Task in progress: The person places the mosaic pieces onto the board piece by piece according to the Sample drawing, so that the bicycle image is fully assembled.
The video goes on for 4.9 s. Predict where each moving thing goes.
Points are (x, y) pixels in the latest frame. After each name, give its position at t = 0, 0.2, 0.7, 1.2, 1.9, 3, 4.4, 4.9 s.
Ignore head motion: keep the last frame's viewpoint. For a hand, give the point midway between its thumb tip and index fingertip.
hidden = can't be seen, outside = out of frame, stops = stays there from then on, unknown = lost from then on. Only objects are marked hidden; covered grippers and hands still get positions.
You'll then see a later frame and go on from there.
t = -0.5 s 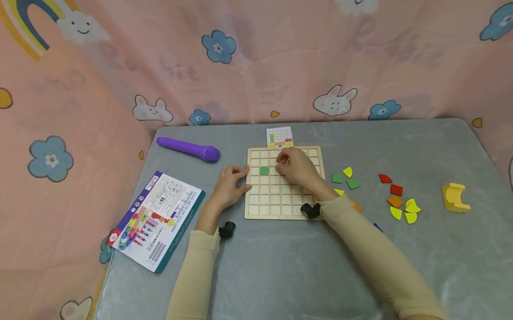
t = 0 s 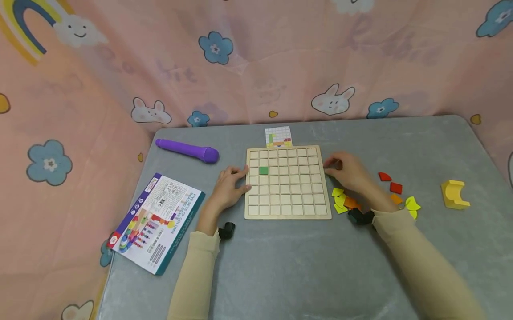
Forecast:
green square tile: (336, 177) (336, 177) (336, 177) (304, 171) (266, 178) stops
right hand: (330, 169) (338, 176) (342, 178) (311, 172) (273, 178) (282, 179) (356, 182) (350, 179)

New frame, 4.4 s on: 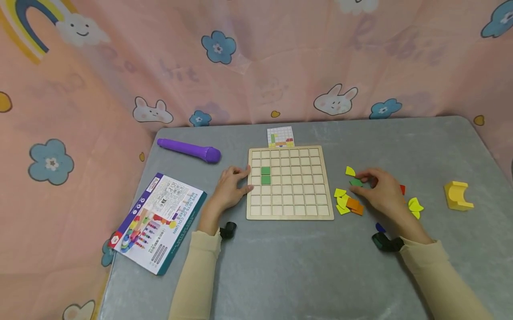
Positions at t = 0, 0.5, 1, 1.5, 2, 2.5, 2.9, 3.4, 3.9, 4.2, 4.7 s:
green square tile: (356, 182) (347, 179) (299, 178) (271, 185) (267, 189) stops
yellow quarter-circle tile: (340, 193) (340, 193) (340, 193) (340, 193) (340, 193) (340, 193) (340, 193) (340, 193) (340, 190) (322, 175) (280, 169)
right hand: (358, 183) (352, 180) (305, 177) (277, 186) (272, 190) (272, 190) (300, 191) (338, 189) (342, 190) (325, 177) (285, 166)

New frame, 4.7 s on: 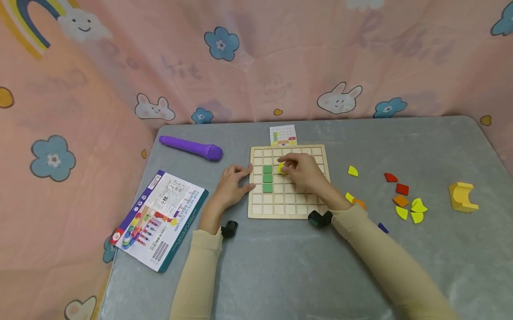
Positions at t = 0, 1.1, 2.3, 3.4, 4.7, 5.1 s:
yellow quarter-circle tile: (353, 171) (353, 171) (357, 169) (306, 170) (256, 204) (257, 199)
right hand: (287, 165) (293, 168) (356, 171) (307, 173) (263, 201) (264, 197)

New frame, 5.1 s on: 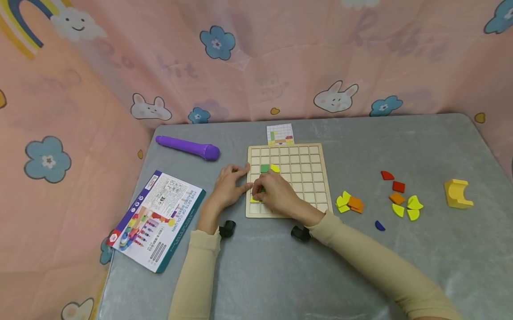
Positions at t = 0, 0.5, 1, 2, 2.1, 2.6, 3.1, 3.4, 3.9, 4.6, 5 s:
yellow quarter-circle tile: (341, 201) (341, 201) (333, 197) (318, 190) (308, 192) (271, 194) (265, 197) stops
yellow quarter-circle tile: (344, 209) (344, 209) (344, 209) (344, 209) (344, 209) (344, 209) (344, 209) (344, 209) (344, 209) (340, 206) (334, 203)
right hand: (261, 196) (271, 195) (323, 196) (318, 194) (309, 194) (277, 193) (269, 196) (270, 196) (294, 194) (343, 206) (339, 206)

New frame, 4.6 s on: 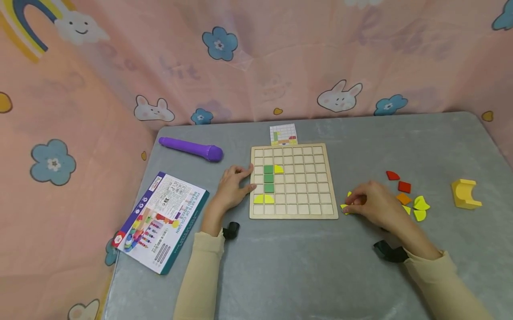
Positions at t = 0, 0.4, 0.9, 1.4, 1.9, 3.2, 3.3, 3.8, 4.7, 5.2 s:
yellow quarter-circle tile: (345, 207) (338, 204) (300, 204) (268, 206) (258, 208) stops
yellow quarter-circle tile: (350, 194) (350, 194) (350, 194) (350, 194) (350, 194) (350, 194) (351, 194) (355, 197) (304, 191) (270, 205)
right hand: (348, 207) (343, 207) (304, 202) (272, 202) (264, 208) (311, 191) (324, 190) (356, 197) (307, 191) (279, 204)

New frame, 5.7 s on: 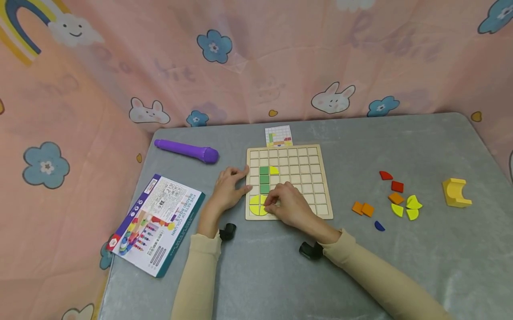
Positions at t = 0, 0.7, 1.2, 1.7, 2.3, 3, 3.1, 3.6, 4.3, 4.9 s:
orange square tile: (368, 210) (368, 210) (368, 210) (368, 210) (367, 210) (309, 198) (301, 199) (278, 199) stops
right hand: (273, 208) (269, 211) (310, 204) (363, 206) (370, 208) (314, 198) (305, 198) (282, 200) (293, 201) (355, 205)

